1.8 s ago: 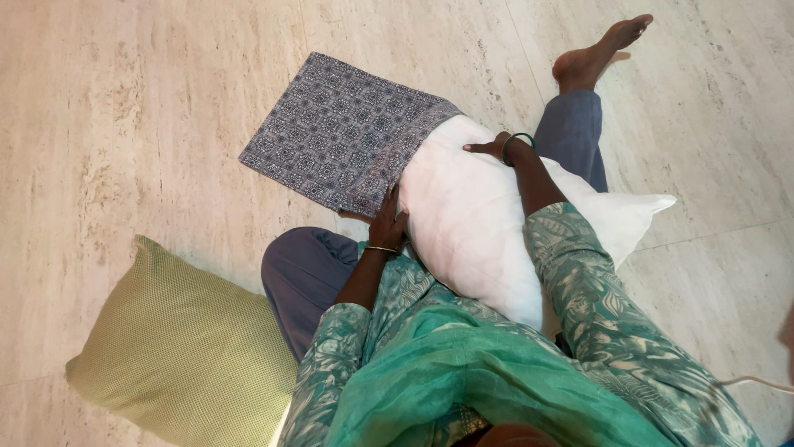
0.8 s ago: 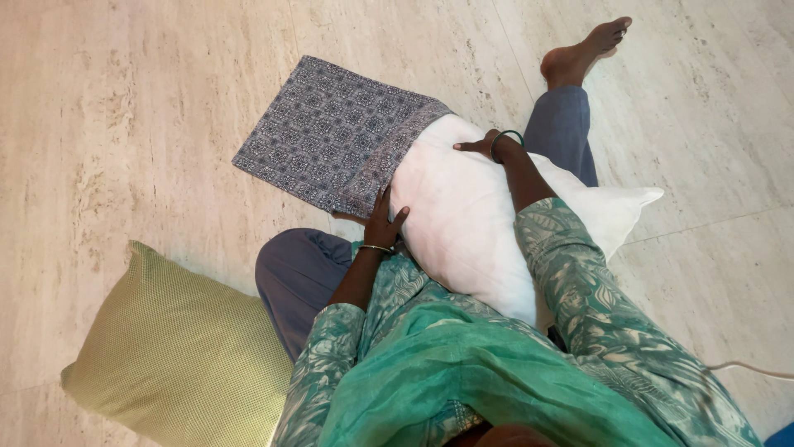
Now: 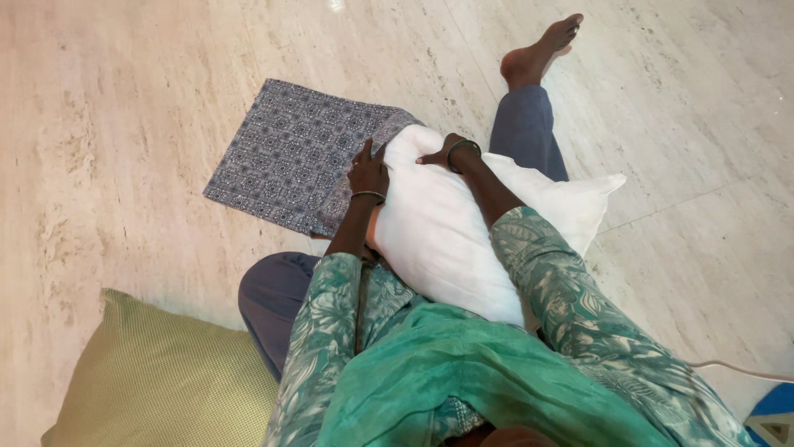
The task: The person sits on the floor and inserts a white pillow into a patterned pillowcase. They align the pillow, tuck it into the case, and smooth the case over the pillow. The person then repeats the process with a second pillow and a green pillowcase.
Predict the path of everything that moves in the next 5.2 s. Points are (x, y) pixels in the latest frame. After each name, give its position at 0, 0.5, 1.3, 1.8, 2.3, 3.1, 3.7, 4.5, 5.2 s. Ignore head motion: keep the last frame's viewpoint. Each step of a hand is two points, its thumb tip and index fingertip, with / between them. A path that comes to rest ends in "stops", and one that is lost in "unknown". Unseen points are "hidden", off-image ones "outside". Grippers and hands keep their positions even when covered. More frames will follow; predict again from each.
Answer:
white pillow: (453, 223) (455, 220) (459, 223) (474, 197) (490, 189) (478, 205) (468, 211) (462, 209) (496, 196)
blue-grey patterned pillowcase: (301, 155) (297, 151) (345, 131) (351, 129) (351, 166) (340, 149) (330, 134) (424, 99) (408, 118)
left hand: (384, 167)/(385, 144) (406, 124)/(407, 114) (393, 185)/(359, 168) (391, 234)/(385, 238) (433, 268)/(429, 274) (417, 219)/(399, 195) (407, 128)/(411, 111) (403, 185)/(382, 172) (394, 219)/(396, 232)
right hand: (419, 164)/(450, 153) (407, 165)/(433, 145) (442, 134)/(454, 132) (398, 235)/(395, 217) (391, 230)/(384, 212) (465, 120)/(477, 131) (442, 157)/(470, 145) (438, 147)/(455, 142) (404, 225)/(403, 212)

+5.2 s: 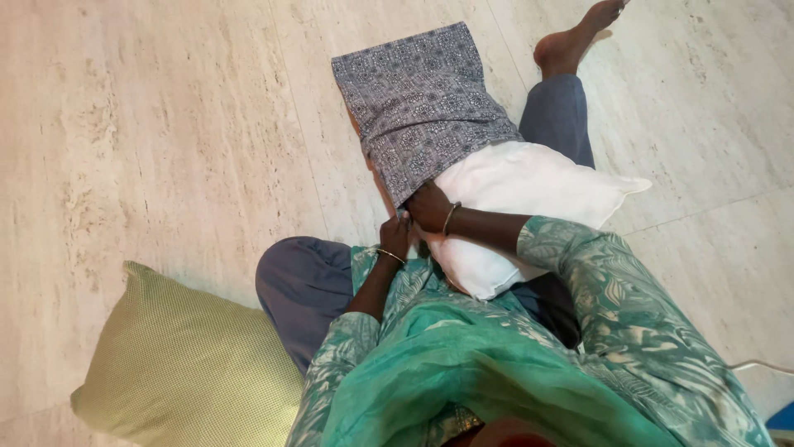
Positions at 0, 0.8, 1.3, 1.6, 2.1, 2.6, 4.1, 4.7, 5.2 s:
white pillow: (509, 189) (496, 223) (482, 222) (442, 197) (432, 202) (431, 212) (441, 176) (437, 177) (437, 170)
blue-grey patterned pillowcase: (422, 109) (419, 132) (415, 121) (376, 98) (337, 114) (334, 126) (338, 132) (348, 128) (354, 116)
left hand: (405, 210)/(407, 224) (435, 259)/(428, 265) (409, 243)/(398, 235) (388, 181)/(374, 158) (381, 160)/(375, 147) (425, 135)/(419, 138) (361, 229)/(356, 211) (370, 239)/(361, 220) (369, 233)/(365, 230)
right hand: (416, 217)/(415, 203) (489, 180)/(494, 153) (526, 192)/(530, 190) (472, 172)/(470, 154) (443, 168)/(456, 157) (432, 168)/(431, 162) (383, 226)/(373, 210) (333, 190)/(329, 171) (386, 203)/(385, 193)

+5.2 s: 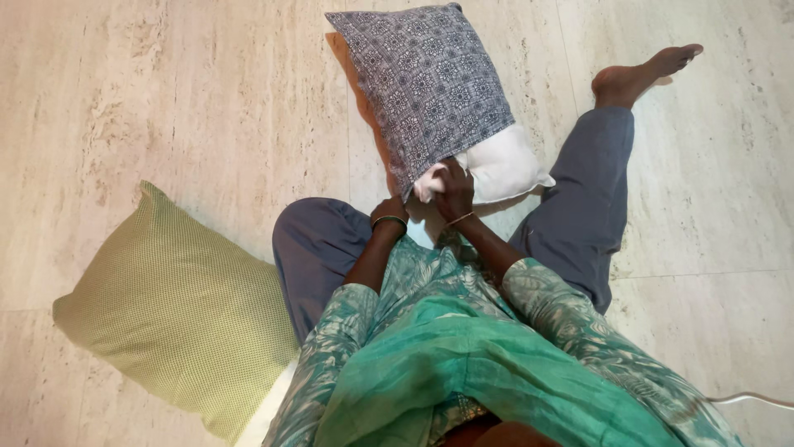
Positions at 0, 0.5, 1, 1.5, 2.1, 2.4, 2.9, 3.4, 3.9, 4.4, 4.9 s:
white pillow: (493, 164) (465, 170) (481, 157) (453, 181) (458, 220) (445, 217) (505, 191) (494, 192) (482, 193) (456, 197) (436, 188)
blue-grey patterned pillowcase: (422, 89) (419, 78) (394, 95) (381, 89) (431, 112) (441, 110) (450, 102) (451, 97) (411, 105) (415, 102) (421, 99)
left hand: (403, 209)/(399, 205) (408, 204)/(394, 169) (439, 174)/(432, 151) (450, 121)/(451, 114) (428, 187)/(397, 152) (408, 183)/(396, 177) (418, 206)/(415, 202) (440, 215)/(438, 218) (421, 201)/(398, 162) (430, 203)/(416, 151) (382, 181)/(393, 143)
right hand: (433, 183)/(434, 173) (509, 172)/(518, 175) (479, 173)/(499, 154) (447, 201)/(471, 160) (508, 166)/(501, 169) (474, 209)/(504, 190) (444, 205)/(440, 192) (467, 146)/(471, 139) (402, 220)/(396, 207) (495, 166)/(512, 163) (466, 174)/(466, 172)

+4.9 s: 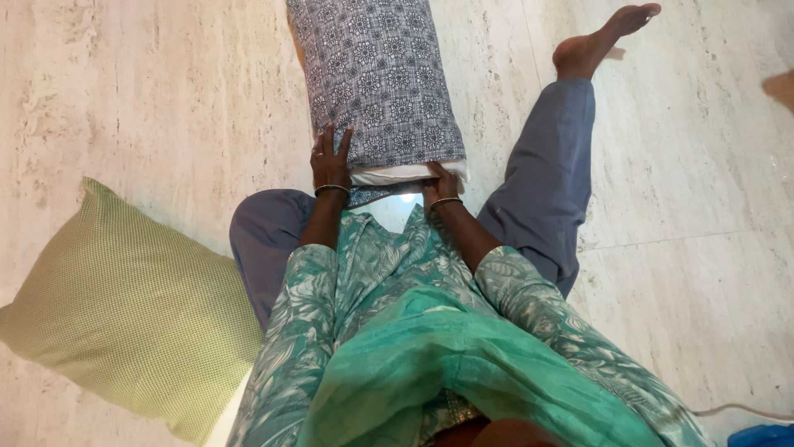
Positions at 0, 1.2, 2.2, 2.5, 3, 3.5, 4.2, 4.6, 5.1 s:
white pillow: (399, 174) (423, 144) (434, 146) (441, 144) (439, 142) (430, 164) (404, 173) (432, 166) (412, 167)
blue-grey patterned pillowcase: (378, 81) (394, 76) (377, 64) (377, 59) (377, 56) (402, 78) (419, 96) (411, 80) (402, 85)
left hand: (344, 168)/(352, 129) (350, 161)/(335, 130) (373, 159)/(390, 131) (351, 162)/(376, 135) (336, 165)/(363, 130) (370, 171)/(379, 148) (470, 166)/(481, 151) (446, 188)/(440, 186) (364, 173)/(353, 172)
right hand: (430, 158)/(430, 156) (400, 180)/(400, 165) (360, 187)/(358, 169) (376, 179)/(376, 168) (385, 175)/(378, 158) (460, 183)/(465, 169) (461, 216)/(464, 207) (480, 186)/(484, 173) (460, 168)/(464, 149)

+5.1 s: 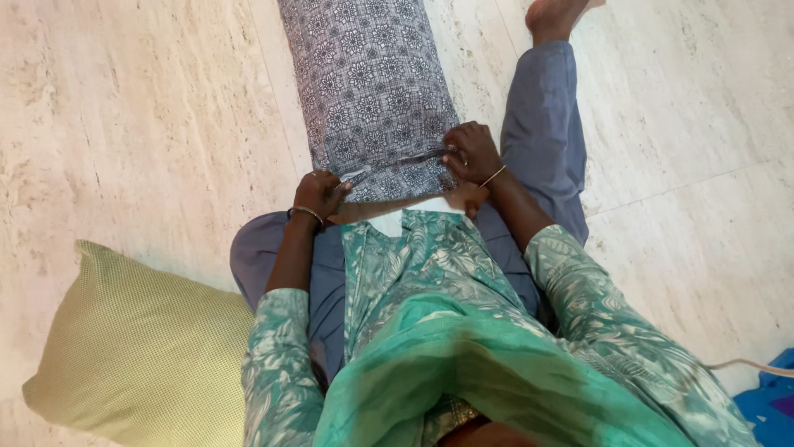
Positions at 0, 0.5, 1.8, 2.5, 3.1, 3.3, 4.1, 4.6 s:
white pillow: (398, 167) (379, 171) hidden hidden hidden hidden hidden hidden
blue-grey patterned pillowcase: (370, 89) (370, 108) (367, 117) (389, 121) (377, 146) (383, 142) (404, 160) (404, 165)
left hand: (350, 184)/(340, 185) (340, 184)/(336, 181) (312, 174)/(302, 166) (329, 152)/(313, 138) (330, 153)/(313, 136) (330, 153)/(313, 135) (344, 154)/(336, 141) (369, 148)/(359, 122)
right hand: (445, 160)/(445, 140) (446, 160)/(444, 152) (436, 149)/(445, 155) (305, 257)/(286, 222) (434, 82)/(456, 62) (473, 80)/(483, 90) (376, 149)/(377, 116) (424, 95)/(445, 89)

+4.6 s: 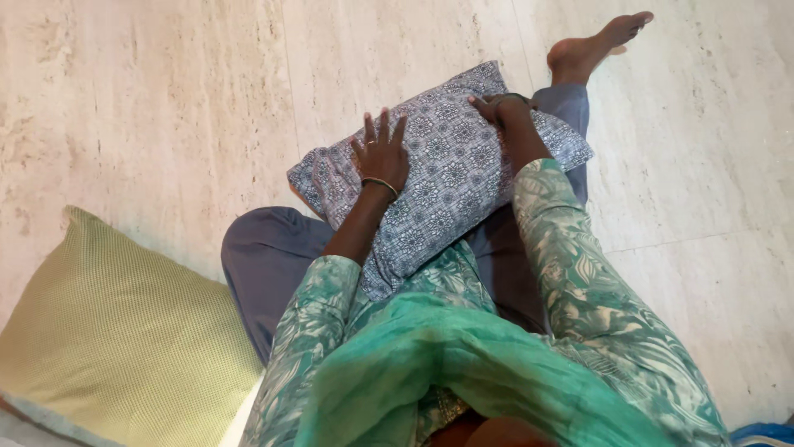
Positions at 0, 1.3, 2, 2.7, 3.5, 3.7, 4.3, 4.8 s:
blue-grey patterned pillowcase: (437, 171) (445, 174) (447, 167) (455, 161) (413, 98) (412, 99) (413, 111) (423, 103)
left hand: (408, 148)/(402, 120) (437, 147)/(414, 124) (427, 143)/(416, 122) (394, 176)/(385, 150) (362, 184)/(358, 177) (354, 172)/(350, 181) (370, 188)/(354, 183) (365, 179)/(353, 188)
right hand: (470, 105)/(489, 103) (442, 147)/(439, 124) (439, 177)/(445, 148) (547, 189)/(580, 179) (507, 141)/(520, 118) (489, 161)/(497, 138) (492, 166)/(499, 169) (490, 172)/(493, 172)

